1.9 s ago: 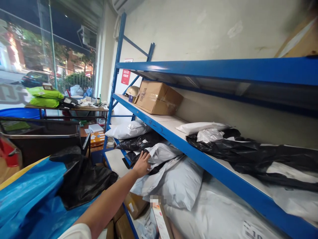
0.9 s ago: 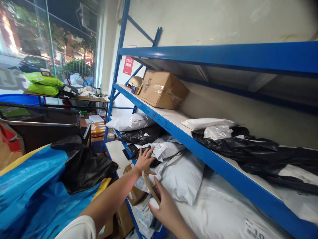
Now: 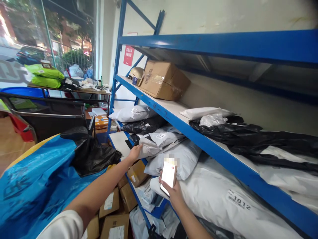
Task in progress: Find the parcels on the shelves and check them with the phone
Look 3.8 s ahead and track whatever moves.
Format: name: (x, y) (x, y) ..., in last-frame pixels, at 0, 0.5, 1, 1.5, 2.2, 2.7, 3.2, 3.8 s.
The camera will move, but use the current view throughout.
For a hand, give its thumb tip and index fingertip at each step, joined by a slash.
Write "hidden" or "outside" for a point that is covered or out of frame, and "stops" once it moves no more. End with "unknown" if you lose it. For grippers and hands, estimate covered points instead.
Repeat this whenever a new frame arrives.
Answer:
smartphone: (168, 177) (169, 178) (178, 178) (184, 179) (187, 174) (185, 175) (180, 170) (179, 164)
thin flat grey poly mailer: (149, 148) (149, 146) (149, 146) (149, 146) (143, 148) (143, 153) stops
left hand: (143, 144)/(144, 151) (154, 175)/(160, 168) (160, 186)/(168, 178) (162, 191)/(166, 188) (152, 157)/(156, 152) (156, 157)/(159, 153) (164, 159)/(166, 154) (156, 163)/(162, 156)
right hand: (162, 181)/(164, 172) (163, 180)/(165, 173) (171, 181)/(171, 173) (173, 183)/(176, 175) (174, 176)/(181, 169) (174, 175)/(177, 168) (172, 168)/(173, 165) (173, 161)/(181, 158)

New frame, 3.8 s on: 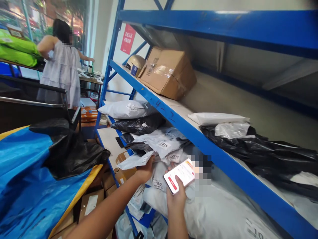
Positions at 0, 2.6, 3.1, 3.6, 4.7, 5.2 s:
smartphone: (180, 175) hidden outside hidden hidden hidden
white bubble mailer labeled 2010: (174, 157) outside hidden hidden hidden hidden
left hand: (152, 170)/(158, 161) outside/(147, 200) unknown

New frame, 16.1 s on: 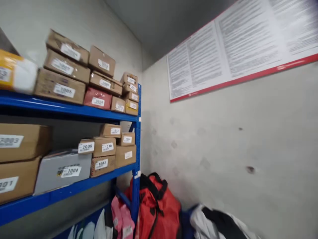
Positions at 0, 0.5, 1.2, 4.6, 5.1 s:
flat brown cardboard box: (105, 83) (105, 83) (103, 82) hidden outside

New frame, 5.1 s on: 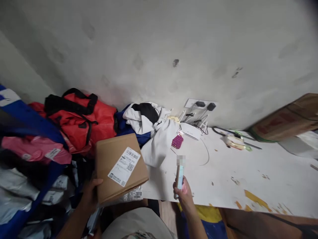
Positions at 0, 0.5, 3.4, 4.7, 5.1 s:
smartphone: (179, 177) (159, 167) (141, 166) (152, 178) (146, 185)
flat brown cardboard box: (121, 167) (114, 163) hidden (70, 195) (61, 203)
right hand: (174, 185)/(175, 176) (162, 179)/(162, 157) (139, 182)/(145, 155) (155, 175)/(148, 172) (141, 186)/(143, 185)

